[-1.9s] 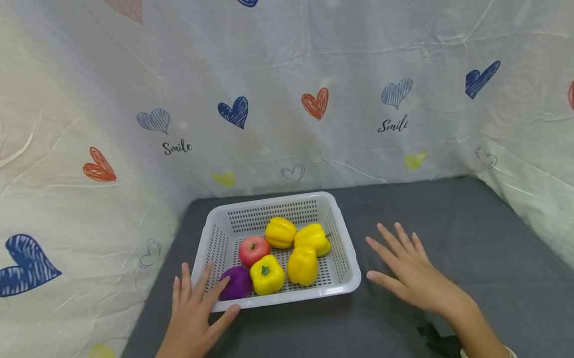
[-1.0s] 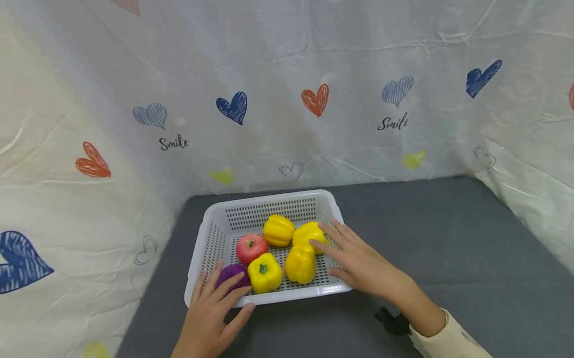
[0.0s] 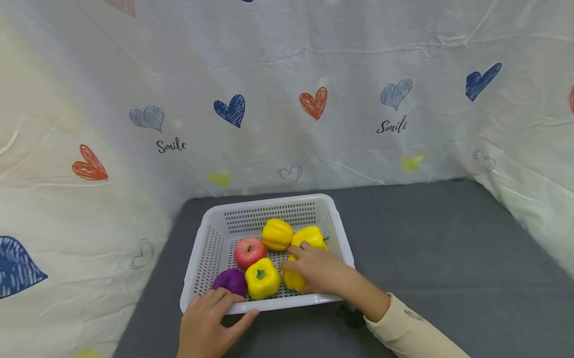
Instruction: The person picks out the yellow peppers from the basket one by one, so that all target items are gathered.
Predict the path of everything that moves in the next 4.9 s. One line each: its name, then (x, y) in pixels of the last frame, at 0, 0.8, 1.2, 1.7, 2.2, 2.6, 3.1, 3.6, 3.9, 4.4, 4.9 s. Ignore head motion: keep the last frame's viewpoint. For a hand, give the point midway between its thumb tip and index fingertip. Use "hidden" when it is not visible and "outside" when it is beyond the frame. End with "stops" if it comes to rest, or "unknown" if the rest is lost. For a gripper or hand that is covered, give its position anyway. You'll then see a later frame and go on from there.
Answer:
yellow bell pepper: (297, 272) (297, 274) (294, 279) (297, 268) (300, 265) (308, 261) (311, 261) (312, 257) (315, 252) (324, 247) (330, 239)
right hand: (287, 281) (287, 277) (287, 284) (292, 272) (294, 270) (297, 264) (300, 261) (308, 266) (311, 261) (321, 255) (329, 249)

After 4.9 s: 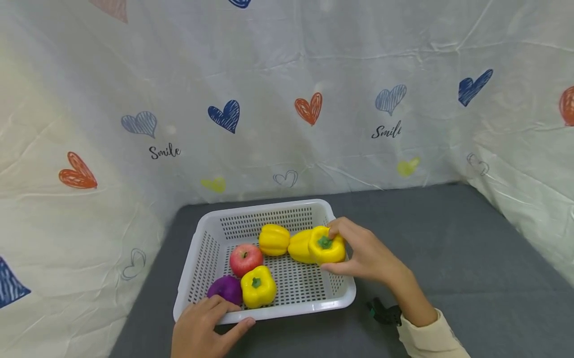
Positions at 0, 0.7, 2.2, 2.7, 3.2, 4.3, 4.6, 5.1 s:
yellow bell pepper: (326, 246) (342, 231) (356, 225) (355, 229) (355, 232) (359, 237) stops
right hand: (325, 255) (341, 241) (355, 230) (352, 233) (352, 235) (353, 239) (357, 236) (331, 234)

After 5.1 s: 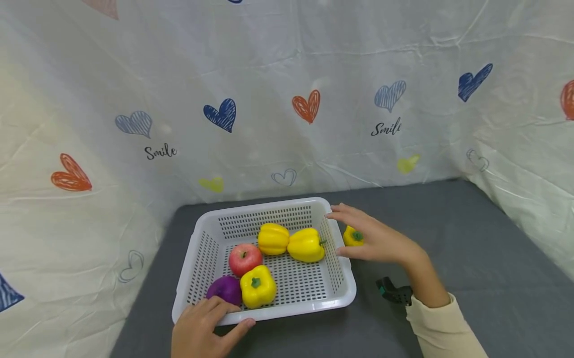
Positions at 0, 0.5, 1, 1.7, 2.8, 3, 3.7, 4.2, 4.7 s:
right hand: (330, 234) (302, 242) (282, 248) (263, 270) (253, 296) (257, 297) (259, 295) (260, 297) (264, 294)

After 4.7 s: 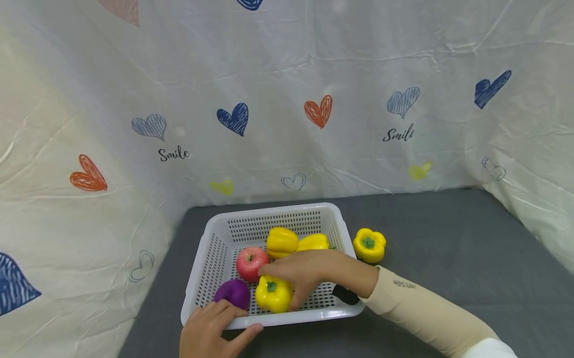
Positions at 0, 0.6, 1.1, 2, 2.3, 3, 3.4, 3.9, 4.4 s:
yellow bell pepper: (274, 293) (281, 288) (289, 281) (302, 273) (310, 268) (343, 250) (366, 239) (393, 232) (407, 231)
right hand: (273, 298) (277, 290) (285, 285) (298, 276) (306, 271) (337, 255) (360, 241) (388, 233) (402, 231)

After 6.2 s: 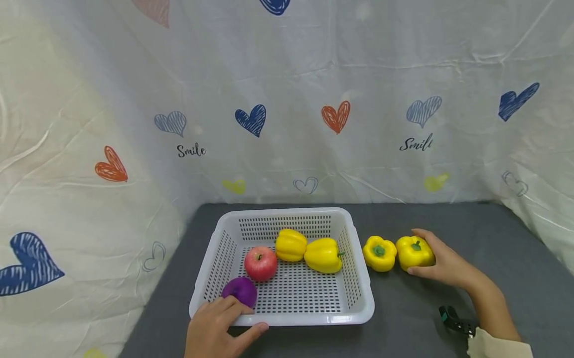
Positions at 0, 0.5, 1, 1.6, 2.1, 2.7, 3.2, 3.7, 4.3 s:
right hand: (408, 250) (410, 245) (388, 238) (330, 250) (315, 255) stops

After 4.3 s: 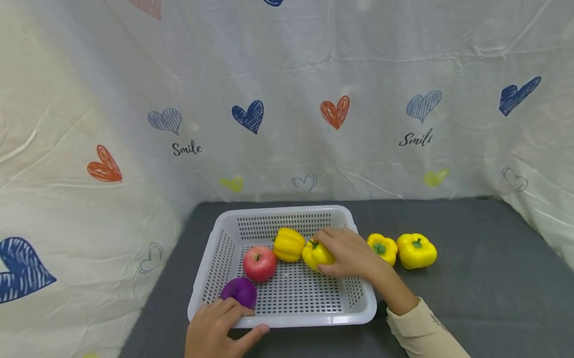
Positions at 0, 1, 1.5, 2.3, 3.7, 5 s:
yellow bell pepper: (319, 256) (317, 259) (318, 261) (325, 266) (389, 266) (387, 281)
right hand: (313, 255) (312, 258) (312, 261) (324, 267) (389, 270) (384, 289)

